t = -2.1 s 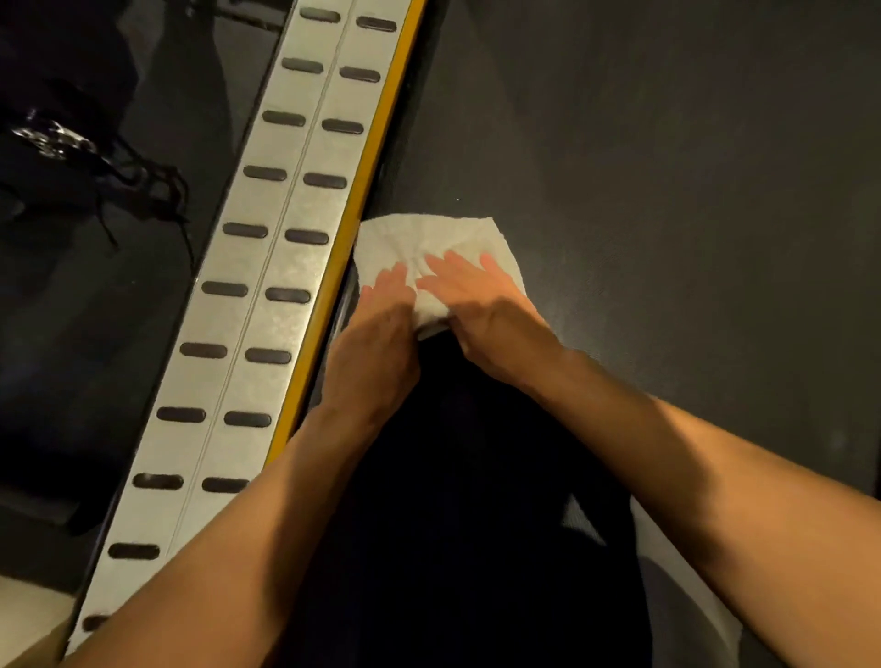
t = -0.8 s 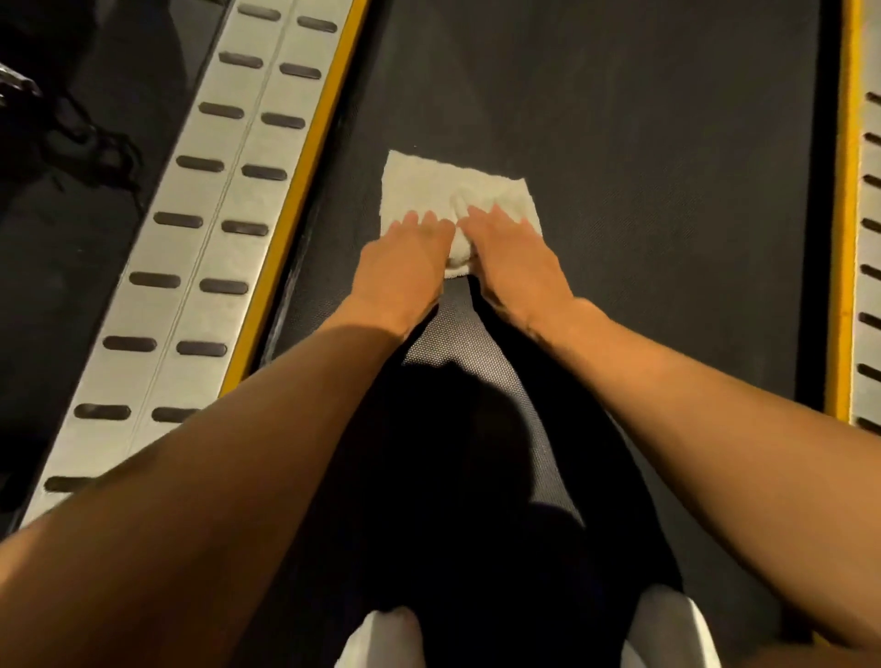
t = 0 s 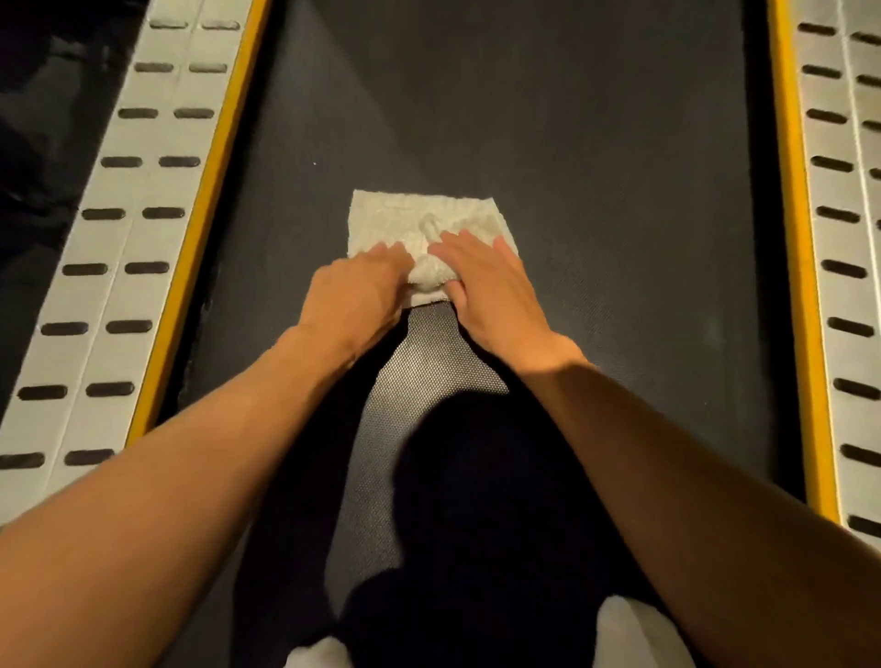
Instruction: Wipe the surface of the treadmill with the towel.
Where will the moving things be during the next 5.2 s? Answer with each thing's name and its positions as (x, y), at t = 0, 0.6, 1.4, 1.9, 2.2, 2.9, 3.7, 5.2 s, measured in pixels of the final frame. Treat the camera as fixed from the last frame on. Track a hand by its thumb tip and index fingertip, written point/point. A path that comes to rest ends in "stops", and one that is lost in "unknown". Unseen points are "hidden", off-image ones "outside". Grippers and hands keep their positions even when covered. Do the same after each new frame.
white towel: (429, 242) (469, 250) (553, 252) (606, 252) (634, 298) (705, 277) (641, 328) (405, 327)
left hand: (407, 280)/(398, 265) (450, 286)/(440, 273) (530, 293)/(517, 275) (578, 290)/(567, 276) (596, 335)/(605, 314) (663, 307)/(686, 274) (598, 354)/(610, 320) (393, 374)/(388, 338)
right hand: (452, 281)/(431, 242) (490, 289)/(474, 248) (568, 295)/(559, 254) (615, 297)/(611, 253) (634, 354)/(632, 315) (701, 320)/(714, 284) (625, 369)/(627, 333) (403, 365)/(392, 315)

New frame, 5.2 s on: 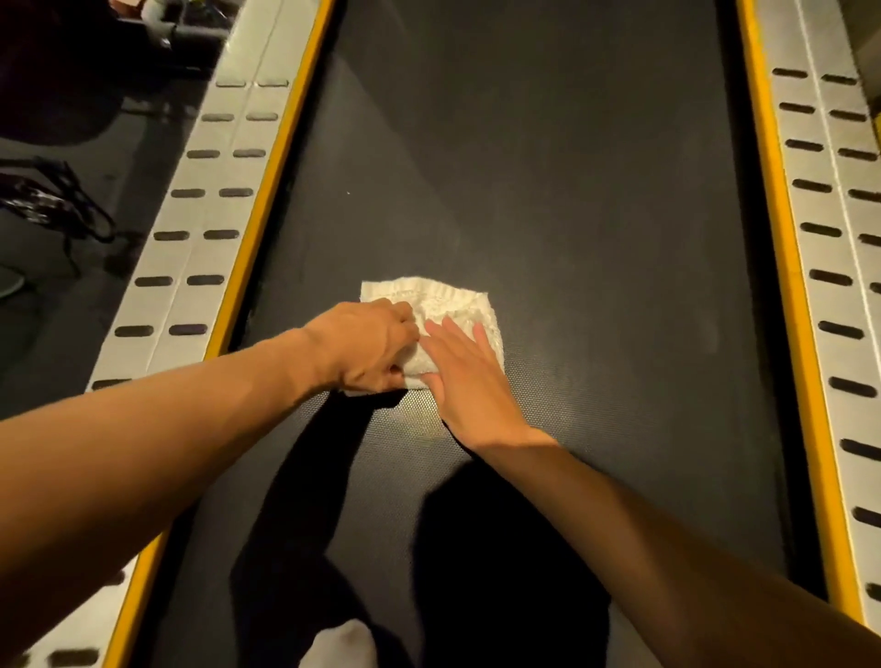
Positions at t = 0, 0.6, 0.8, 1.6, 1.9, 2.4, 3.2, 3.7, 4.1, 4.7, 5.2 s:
white towel: (428, 331) (362, 388) (342, 371) (301, 405) (295, 376) (307, 386) (422, 433) (427, 435) (433, 404) (482, 384) (547, 404)
left hand: (417, 372)/(412, 341) (356, 435)/(355, 396) (338, 414)/(335, 377) (292, 467)/(286, 435) (279, 436)/(269, 399) (294, 452)/(301, 394) (405, 490)/(414, 422) (399, 500)/(416, 431) (411, 449)/(423, 392) (460, 447)/(471, 380) (533, 463)/(530, 405)
right hand: (425, 365)/(417, 320) (375, 423)/(364, 394) (358, 402)/(342, 369) (322, 438)/(295, 405) (310, 418)/(293, 382) (341, 435)/(321, 399) (470, 456)/(430, 412) (493, 471)/(445, 429) (483, 437)/(442, 390) (513, 435)/(493, 369) (571, 461)/(561, 397)

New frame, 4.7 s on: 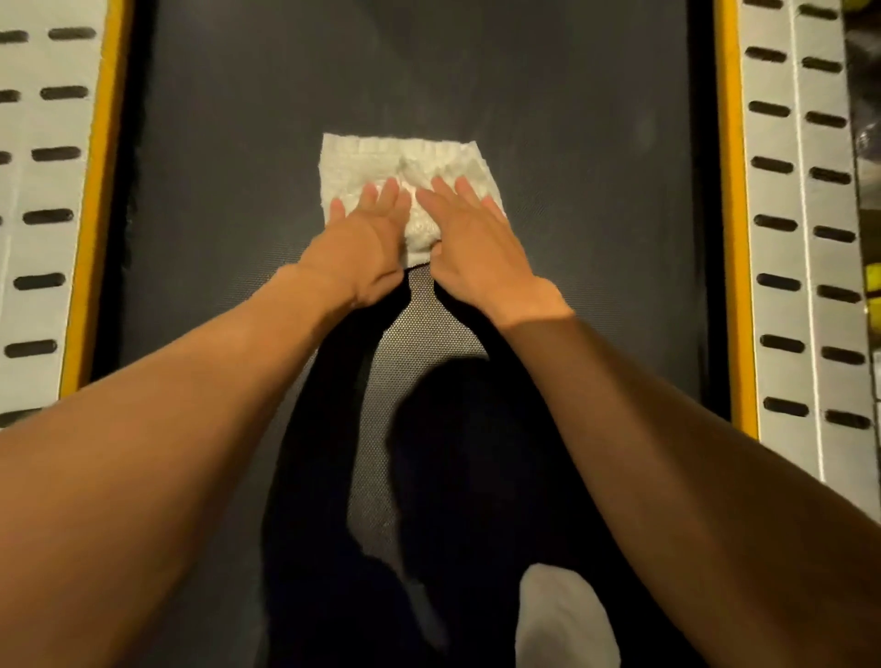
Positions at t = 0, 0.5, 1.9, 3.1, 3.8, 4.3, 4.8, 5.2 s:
white towel: (409, 194) (477, 207) (604, 221) (542, 290) (399, 283) (308, 313) (243, 342) (188, 346)
left hand: (392, 265)/(399, 195) (465, 266)/(461, 215) (573, 269)/(601, 203) (508, 320)/(529, 268) (384, 337)/(386, 278) (304, 370)/(302, 307) (226, 413)/(235, 356) (176, 414)/(181, 358)
right hand: (446, 246)/(420, 177) (504, 267)/(491, 200) (608, 269)/(621, 223) (537, 344)/(542, 306) (426, 339)/(407, 297) (339, 366)/(320, 324) (281, 391)/(259, 357) (243, 394)/(194, 352)

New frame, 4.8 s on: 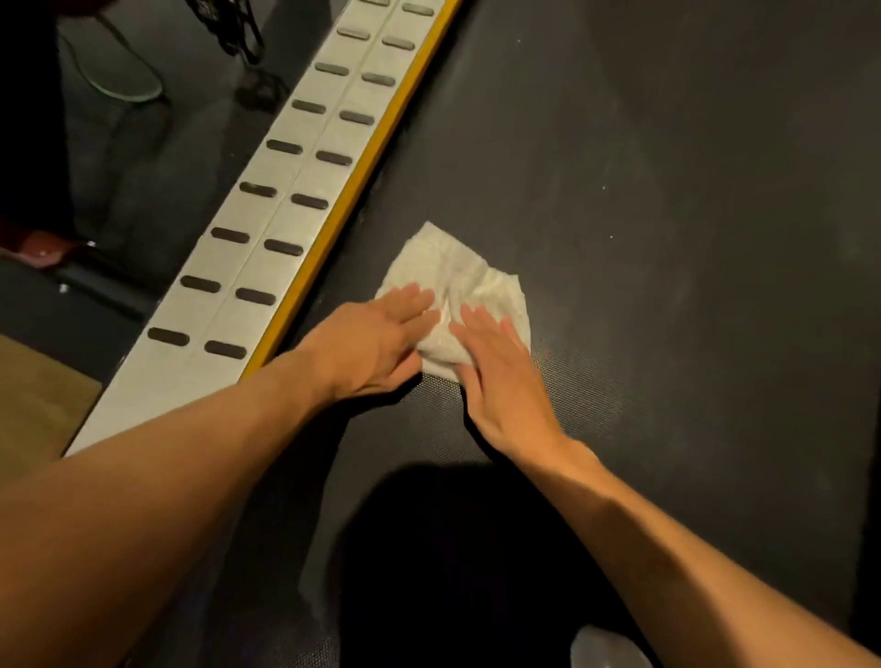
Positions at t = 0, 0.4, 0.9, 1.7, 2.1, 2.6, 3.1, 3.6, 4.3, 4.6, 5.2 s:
white towel: (450, 300) (405, 288) (378, 335) (463, 341) (522, 351) (639, 396) (645, 438) (653, 443) (764, 527) (766, 563) (726, 581)
left hand: (423, 351)/(429, 312) (381, 337)/(386, 297) (343, 388)/(342, 355) (440, 379)/(461, 332) (507, 391)/(515, 344) (599, 434)/(593, 395) (590, 478)/(614, 434) (569, 486)/(626, 437) (702, 561)/(740, 512) (709, 582)/(773, 539) (649, 605)/(679, 565)
right hand: (462, 354)/(453, 319) (424, 346)/(406, 295) (396, 393)/(375, 347) (501, 390)/(479, 344) (559, 409)/(537, 359) (664, 461)/(653, 406) (679, 501)/(659, 435) (685, 505)/(676, 449) (783, 596)/(785, 536) (784, 633)/(784, 574) (722, 656)/(734, 596)

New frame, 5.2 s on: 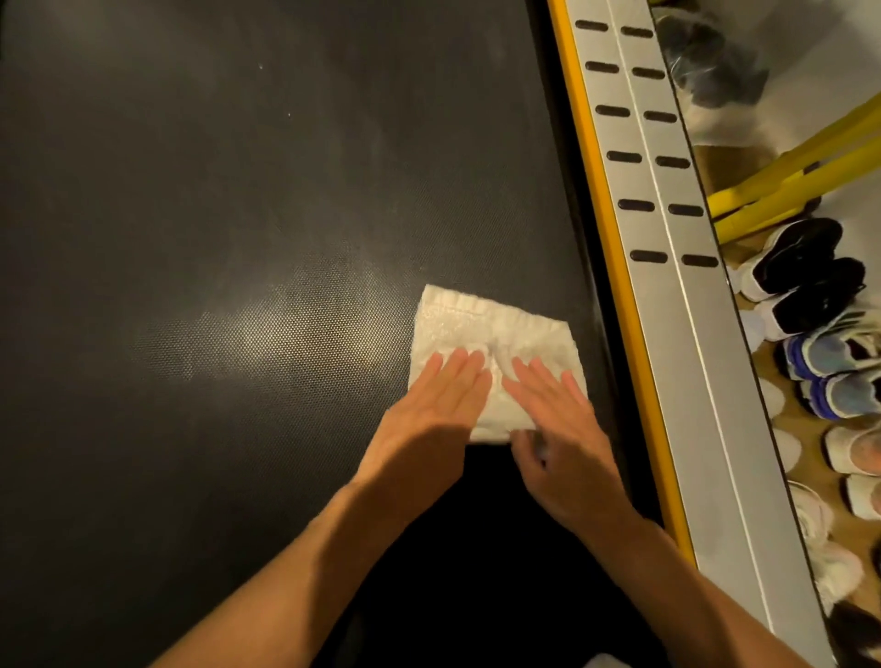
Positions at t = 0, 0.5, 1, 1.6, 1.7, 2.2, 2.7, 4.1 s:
white towel: (496, 365) (465, 360) (465, 365) (451, 437) (424, 449) (376, 434) (322, 416) (156, 535)
left hand: (449, 420)/(472, 377) (435, 420)/(447, 374) (438, 421)/(443, 374) (396, 475)/(420, 422) (357, 486)/(391, 433) (140, 559)/(101, 506) (138, 565)/(95, 508) outside
right hand: (507, 421)/(501, 371) (494, 423)/(476, 375) (499, 420)/(472, 373) (457, 496)/(450, 440) (422, 510)/(430, 456) (357, 477)/(370, 425) (272, 448)/(271, 392) (106, 547)/(69, 526)

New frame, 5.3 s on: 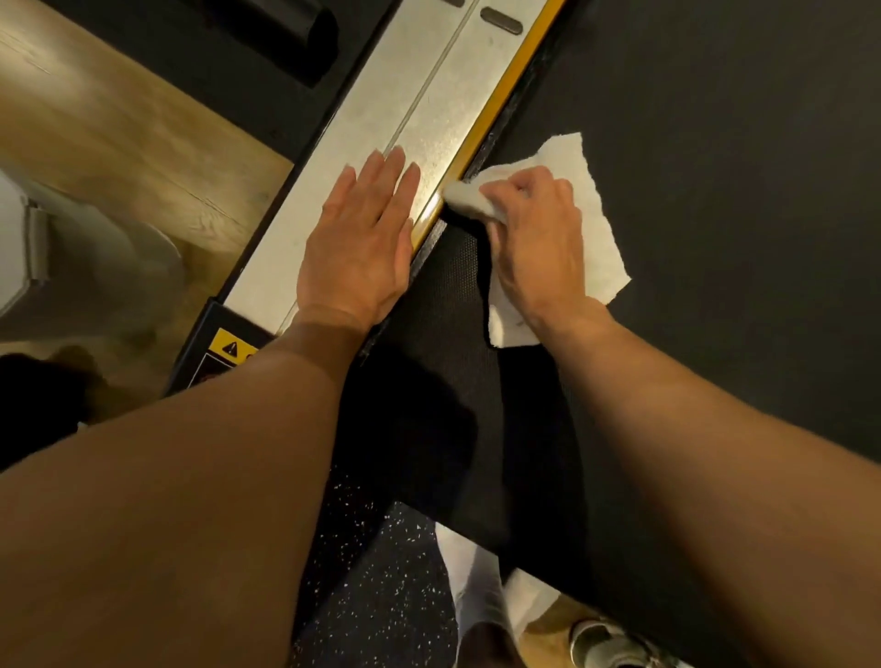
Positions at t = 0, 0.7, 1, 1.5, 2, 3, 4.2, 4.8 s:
white towel: (542, 237) (552, 274) (536, 322) (644, 343) (710, 374) (758, 462) (790, 544) (811, 538)
left hand: (407, 220)/(408, 161) (409, 220)/(407, 161) (410, 221)/(408, 163) (500, 337)/(498, 258) (510, 402)/(508, 267) (594, 458)/(607, 322) (629, 480)/(679, 369) (593, 473)/(620, 384)
right hand: (493, 215)/(488, 189) (502, 257)/(489, 232) (503, 327)/(471, 299) (612, 327)/(581, 298) (668, 360)/(668, 318) (696, 491)/(687, 442) (757, 580)/(758, 525) (781, 546)/(795, 495)

